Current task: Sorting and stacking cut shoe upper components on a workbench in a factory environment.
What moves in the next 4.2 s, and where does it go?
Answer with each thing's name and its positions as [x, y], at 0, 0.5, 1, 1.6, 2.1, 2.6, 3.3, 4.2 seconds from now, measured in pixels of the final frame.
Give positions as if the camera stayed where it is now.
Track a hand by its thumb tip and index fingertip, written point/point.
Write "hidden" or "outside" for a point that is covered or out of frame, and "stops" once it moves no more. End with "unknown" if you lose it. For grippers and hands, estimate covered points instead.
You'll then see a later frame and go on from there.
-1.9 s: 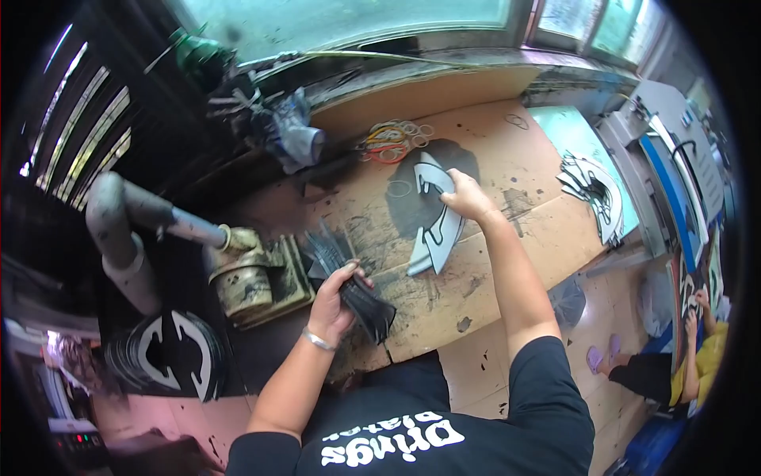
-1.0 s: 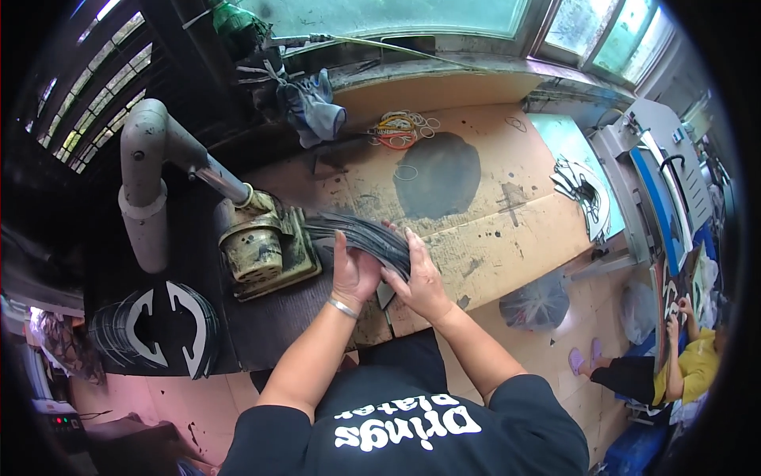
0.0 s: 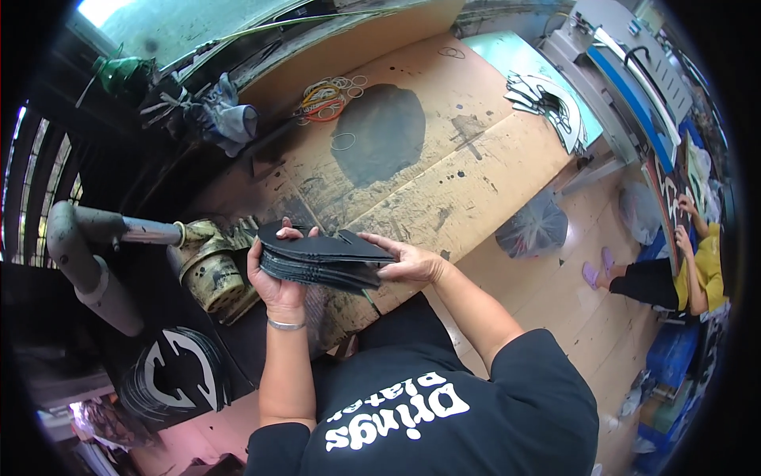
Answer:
stack of curved grey-and-black shoe upper pieces: [321, 258] [338, 253] [342, 253] [332, 246] [334, 254] [336, 241] [318, 233] [324, 233]
left hand: [257, 240]/[287, 220] [288, 238]/[308, 224] [312, 236]/[328, 227] [309, 242]/[336, 224] [293, 253]/[337, 228] [316, 244]/[340, 223] [310, 222]/[315, 215] [284, 219]/[292, 216]
right hand: [378, 273]/[358, 235] [398, 254]/[395, 223] [390, 257]/[394, 220] [359, 280]/[371, 225] [367, 269]/[375, 224] [381, 271]/[382, 246] [366, 255]/[365, 247] [389, 266]/[384, 260]

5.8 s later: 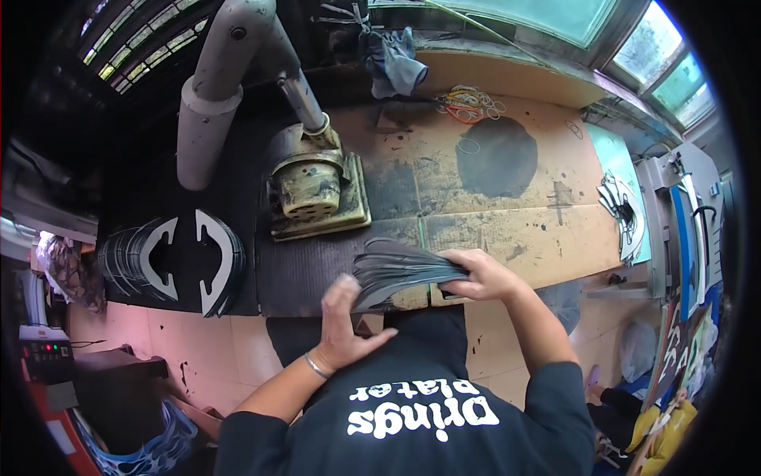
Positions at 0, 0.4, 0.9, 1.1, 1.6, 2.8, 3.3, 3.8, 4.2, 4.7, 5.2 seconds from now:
stack of curved grey-and-black shoe upper pieces: [404, 268] [345, 252] [345, 231] [347, 231] [344, 232] [324, 238] [327, 245] [319, 251] [306, 253] [346, 255] [358, 262]
left hand: [391, 327]/[358, 285] [323, 270]/[321, 244] [316, 251]/[292, 228] [317, 258]/[292, 231] [321, 261]/[302, 239] [349, 294]/[328, 267] [316, 241]/[351, 218] [303, 257]/[343, 245] [366, 289]/[345, 277] [380, 272]/[365, 237] [400, 272]/[399, 256]
right hand: [446, 283]/[437, 254] [379, 255]/[363, 231] [389, 242]/[382, 203] [393, 240]/[396, 200] [388, 242]/[382, 205] [363, 239]/[353, 216] [379, 251]/[376, 208] [376, 266]/[369, 230] [338, 306]/[330, 244] [390, 264]/[388, 245] [434, 236]/[428, 229]

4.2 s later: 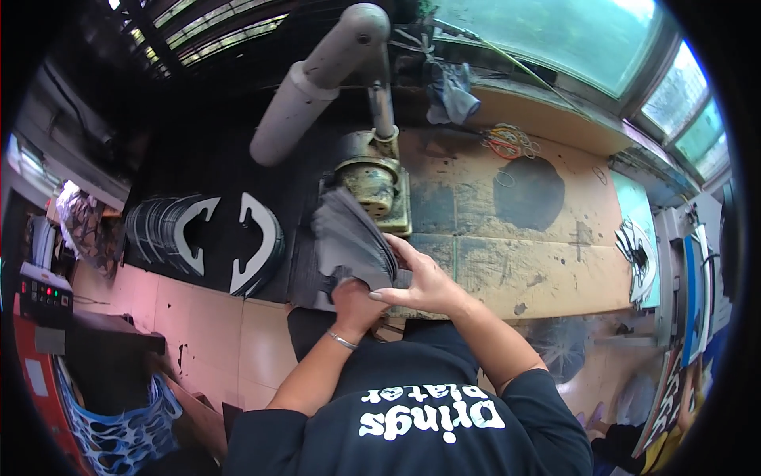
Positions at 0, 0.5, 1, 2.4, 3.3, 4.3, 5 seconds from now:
stack of curved grey-and-black shoe upper pieces: [354, 244] [384, 259] [393, 267] [396, 262] stops
left hand: [402, 288]/[383, 274] [411, 281]/[402, 245] [429, 283]/[430, 269] [430, 283]/[426, 272] [427, 285]/[423, 275] stops
right hand: [378, 295]/[380, 239] [423, 273]/[424, 255] [466, 254]/[461, 248] [472, 281]/[472, 264] [473, 287]/[473, 270] [468, 282]/[473, 273] [466, 282]/[471, 276]

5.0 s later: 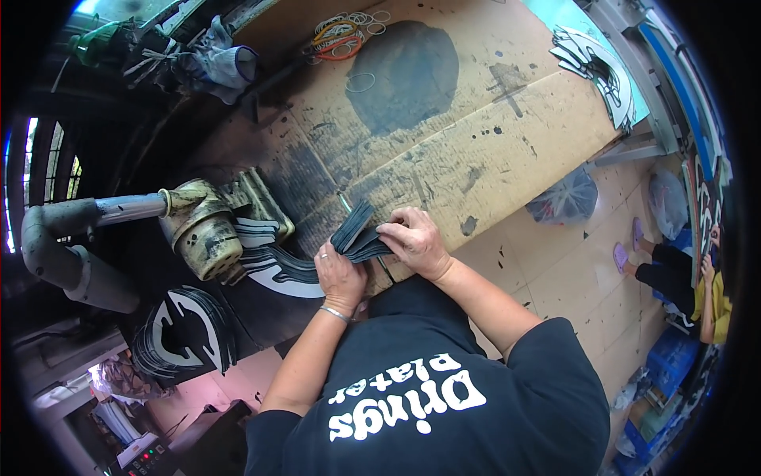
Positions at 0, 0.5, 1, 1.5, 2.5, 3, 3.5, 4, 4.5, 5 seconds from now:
stack of curved grey-and-black shoe upper pieces: [302, 264] [302, 264] [253, 263] [254, 231] [274, 267] [287, 305] [249, 332] [269, 319] stops
single curved shoe upper piece: hidden [350, 238] [382, 229] [415, 213] [549, 78] [552, 84] stops
left hand: [353, 259]/[341, 247] [354, 254]/[344, 241] [237, 268]/[250, 250] [201, 238]/[216, 213] [237, 271]/[250, 235] [338, 304]/[332, 288] [295, 306]/[284, 301] [309, 291]/[290, 276] [309, 288]/[301, 284] [303, 298]/[296, 287]
right hand: [386, 237]/[385, 229] [371, 220]/[368, 219] [434, 195]/[433, 191] [490, 199]/[484, 195] [575, 154]/[575, 129] [409, 261]/[378, 191] [304, 291]/[269, 280] [318, 285]/[289, 262] [317, 278]/[287, 261] [313, 277]/[286, 265]

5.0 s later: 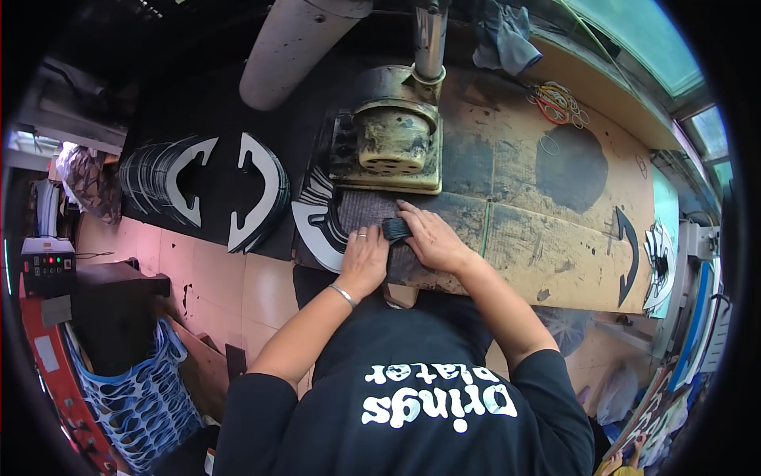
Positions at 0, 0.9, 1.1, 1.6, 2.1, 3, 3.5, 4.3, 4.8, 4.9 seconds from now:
stack of curved grey-and-black shoe upper pieces: [335, 238] [334, 243] [322, 233] [231, 178] [237, 131] [215, 147] [217, 150] [239, 141] [218, 160] [215, 162]
left hand: [381, 250]/[382, 236] [342, 261]/[346, 239] [347, 260]/[346, 239] [256, 190]/[246, 176] [269, 137]/[260, 126] [242, 156]/[232, 142] [242, 161]/[237, 150] [269, 153]/[263, 142] [246, 171]/[235, 157] [243, 174]/[231, 160]
right hand: [410, 242]/[402, 213] [399, 256]/[399, 230] [396, 256]/[398, 220] [405, 249]/[404, 238] [409, 255]/[404, 246] stops

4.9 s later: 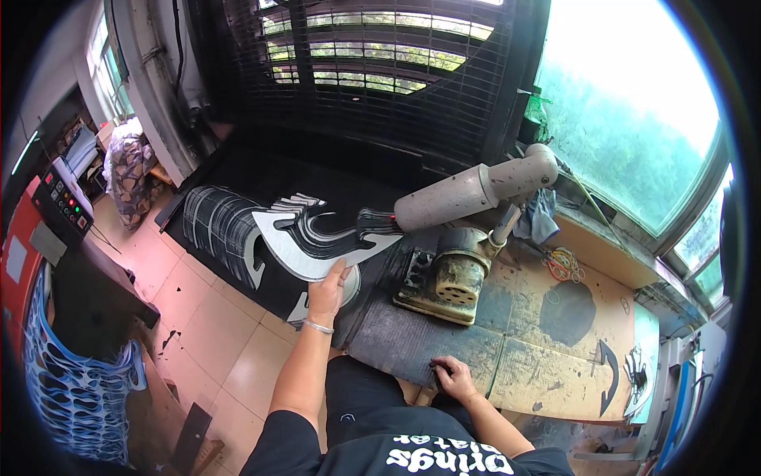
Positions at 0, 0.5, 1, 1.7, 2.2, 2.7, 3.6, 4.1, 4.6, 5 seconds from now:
stack of curved grey-and-black shoe upper pieces: [321, 244] [341, 244] [342, 247] [314, 249] [367, 325] [385, 351] [404, 336] [410, 330] [409, 321] [416, 323]
left hand: [341, 264]/[335, 249] [362, 264]/[357, 252] [363, 267]/[361, 254] [335, 267]/[330, 251] [369, 347]/[370, 335] [372, 348]/[373, 330] [382, 342]/[385, 324] [384, 342]/[388, 318] [385, 328]/[386, 312] [382, 322]/[385, 303]
right hand: [439, 368]/[436, 362] [439, 367]/[435, 362] [439, 368]/[436, 362] [439, 368]/[436, 362] [427, 357]/[440, 311] [443, 369]/[438, 351] [440, 351]/[444, 331] [441, 344]/[451, 319] [440, 342]/[452, 319] [445, 347]/[457, 323]

